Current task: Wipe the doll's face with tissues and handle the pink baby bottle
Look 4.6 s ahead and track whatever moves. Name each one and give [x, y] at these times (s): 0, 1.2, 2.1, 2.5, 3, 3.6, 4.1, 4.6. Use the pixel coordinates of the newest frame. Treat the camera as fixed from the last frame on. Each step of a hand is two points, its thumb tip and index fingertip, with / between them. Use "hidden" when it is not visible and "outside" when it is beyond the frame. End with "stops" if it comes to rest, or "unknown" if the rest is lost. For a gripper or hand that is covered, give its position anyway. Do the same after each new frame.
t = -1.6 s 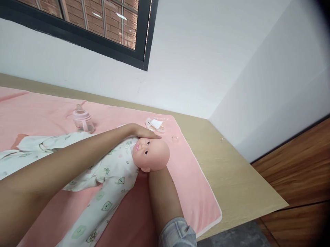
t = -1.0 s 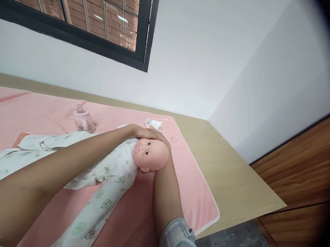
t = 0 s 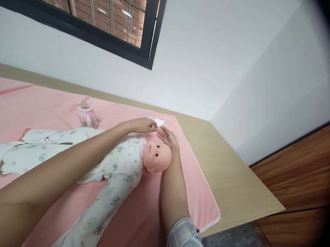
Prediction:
white tissue: [159, 122] [148, 129] [143, 125] [140, 146] [142, 152] [141, 148] [146, 143] [149, 141]
left hand: [156, 131]/[156, 133] [141, 132]/[146, 124] [144, 123]/[145, 123] [144, 144]/[137, 145] [142, 150]/[137, 146] [140, 147]/[138, 146] [143, 144]/[146, 145] [145, 141]/[150, 141]
right hand: [164, 128]/[162, 126] [150, 126]/[151, 121] [146, 126]/[146, 109] [163, 129]/[164, 124] [162, 136]/[164, 132] [163, 135]/[165, 132] stops

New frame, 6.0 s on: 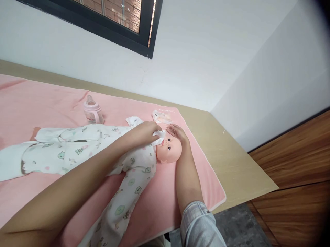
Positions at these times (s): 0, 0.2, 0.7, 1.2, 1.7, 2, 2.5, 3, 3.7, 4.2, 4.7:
white tissue: [159, 138] [157, 137] [156, 144] [156, 142] [158, 137] [159, 136] [160, 139] [161, 140] [153, 123] [148, 118] [172, 122]
left hand: [156, 137]/[156, 139] [155, 137]/[156, 138] [156, 143]/[156, 144] [155, 142]/[155, 143] [157, 137]/[157, 139] [158, 135]/[160, 136] [159, 138]/[160, 139] [160, 139]/[157, 140] [153, 124]/[156, 124] [147, 116]/[148, 115] [109, 95]/[109, 92]
right hand: [170, 126]/[171, 125] [170, 126]/[171, 125] [170, 126]/[171, 125] [171, 126]/[171, 125] [171, 126]/[172, 125] [171, 126]/[172, 125] [170, 126]/[171, 125] [170, 126]/[171, 125] [172, 118]/[171, 118] [155, 120]/[152, 123] [174, 119]/[172, 117]

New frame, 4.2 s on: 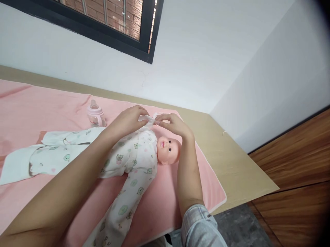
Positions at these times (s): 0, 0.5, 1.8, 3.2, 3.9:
white tissue: [150, 121] [172, 124] [164, 120] stops
pink baby bottle: [96, 115] [96, 115] [95, 115] [135, 111] [145, 114]
clear bottle cap: hidden hidden [180, 130] [182, 103] [153, 101]
left hand: [148, 119]/[149, 118] [112, 100]/[112, 97] [96, 120]/[96, 108] [138, 115]/[141, 101] [149, 119]/[148, 101]
right hand: [156, 123]/[153, 125] [174, 122]/[172, 119] [182, 130]/[180, 126] [178, 102]/[183, 95] [162, 103]/[163, 90]

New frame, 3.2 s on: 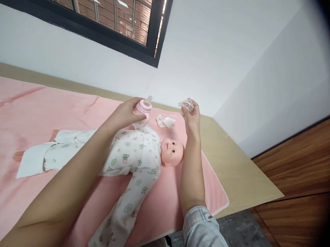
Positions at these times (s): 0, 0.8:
pink baby bottle: [142, 113] [152, 116]
clear bottle cap: [186, 106] [159, 103]
left hand: [144, 117]/[147, 104] [155, 121]/[154, 103]
right hand: [183, 106]/[188, 99] [168, 106]/[169, 93]

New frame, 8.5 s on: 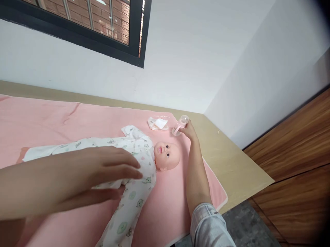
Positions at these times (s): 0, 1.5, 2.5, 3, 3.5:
pink baby bottle: [179, 127] [130, 127] hidden hidden [81, 123]
clear bottle cap: [184, 120] [149, 119] [175, 134] stops
right hand: [176, 128]/[183, 120] [142, 126]/[150, 105] [174, 133]/[178, 129] [174, 130]/[179, 129] [178, 127]/[179, 127]

